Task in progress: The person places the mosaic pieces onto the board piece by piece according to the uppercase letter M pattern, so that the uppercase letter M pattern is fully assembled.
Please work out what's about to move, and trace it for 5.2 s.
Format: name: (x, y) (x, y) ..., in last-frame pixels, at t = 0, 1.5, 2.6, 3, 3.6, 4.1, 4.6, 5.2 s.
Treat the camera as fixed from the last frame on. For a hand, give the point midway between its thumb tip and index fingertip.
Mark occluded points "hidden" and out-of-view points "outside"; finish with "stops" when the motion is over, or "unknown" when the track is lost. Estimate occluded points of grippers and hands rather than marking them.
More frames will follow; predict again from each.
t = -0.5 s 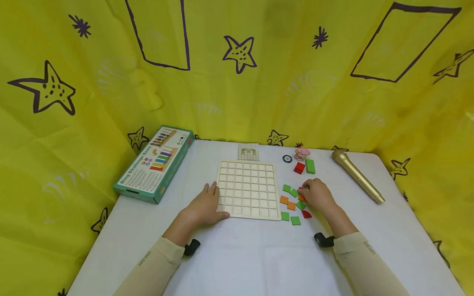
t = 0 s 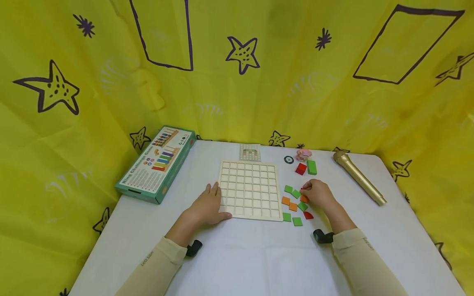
red quarter-circle mosaic piece: (302, 189) (273, 173) (239, 174) (235, 176) stops
right hand: (306, 193) (277, 173) (242, 174) (238, 176) (236, 179) (235, 180) (237, 179) (250, 173)

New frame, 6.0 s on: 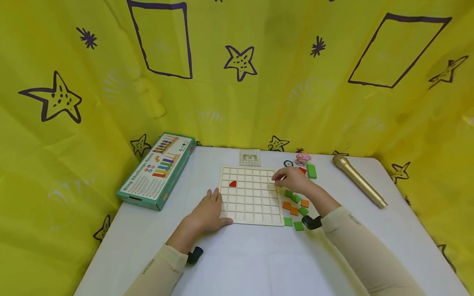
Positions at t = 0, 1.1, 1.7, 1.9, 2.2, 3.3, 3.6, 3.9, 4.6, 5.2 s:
green square mosaic piece: (296, 198) (296, 198) (295, 198) (295, 198) (295, 197) (293, 193) (284, 188) (275, 183) (256, 180) (245, 181)
right hand: (277, 183) (296, 194) (298, 199) (298, 199) (298, 199) (296, 193) (288, 187) (279, 182) (259, 179) (248, 179)

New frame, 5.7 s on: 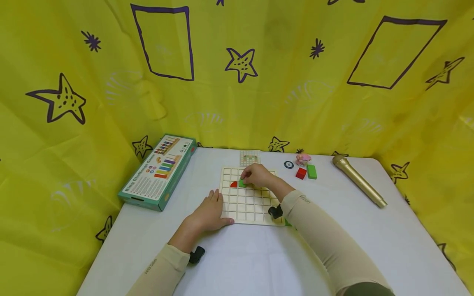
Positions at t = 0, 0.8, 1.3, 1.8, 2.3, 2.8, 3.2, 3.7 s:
right hand: (245, 182) (245, 185) (247, 184) (254, 183) (270, 184) (284, 184) (293, 189) (303, 196)

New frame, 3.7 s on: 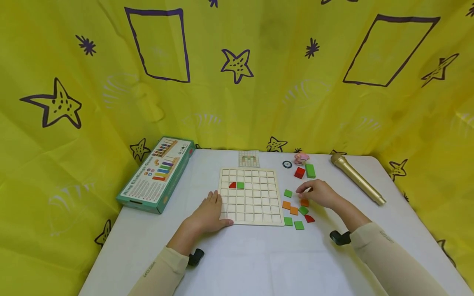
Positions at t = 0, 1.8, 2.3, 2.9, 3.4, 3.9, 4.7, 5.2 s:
orange square mosaic piece: (304, 202) (304, 202) (299, 192) (288, 184) (274, 181) (265, 181) (253, 183) (250, 185)
right hand: (302, 195) (307, 201) (301, 192) (292, 183) (279, 181) (269, 180) (256, 182) (253, 183)

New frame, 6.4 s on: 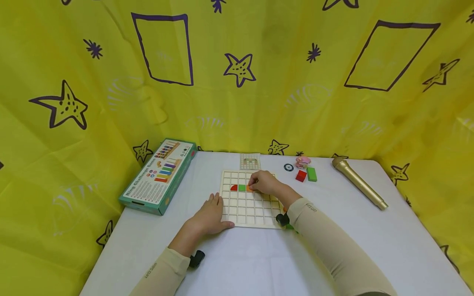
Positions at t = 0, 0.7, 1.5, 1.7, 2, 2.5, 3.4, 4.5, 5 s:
green square mosaic piece: (289, 197) (289, 197) (289, 197) (289, 197) (289, 197) (289, 197) (289, 196) (288, 194) (277, 188)
right hand: (252, 188) (255, 187) (268, 186) (273, 187) (279, 189) (289, 192) (291, 197) (291, 193) (280, 187)

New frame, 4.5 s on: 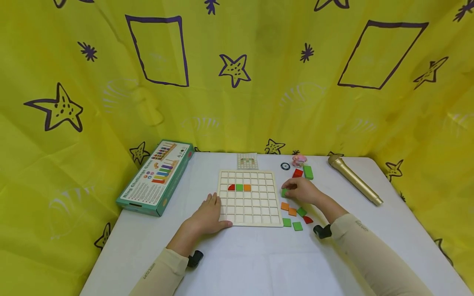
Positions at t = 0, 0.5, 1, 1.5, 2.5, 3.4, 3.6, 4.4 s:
green square mosaic piece: (285, 192) (274, 187) (265, 186) (257, 186) stops
right hand: (287, 192) (277, 186) (268, 184) (260, 185) (258, 188) (259, 186) (261, 187) (283, 193)

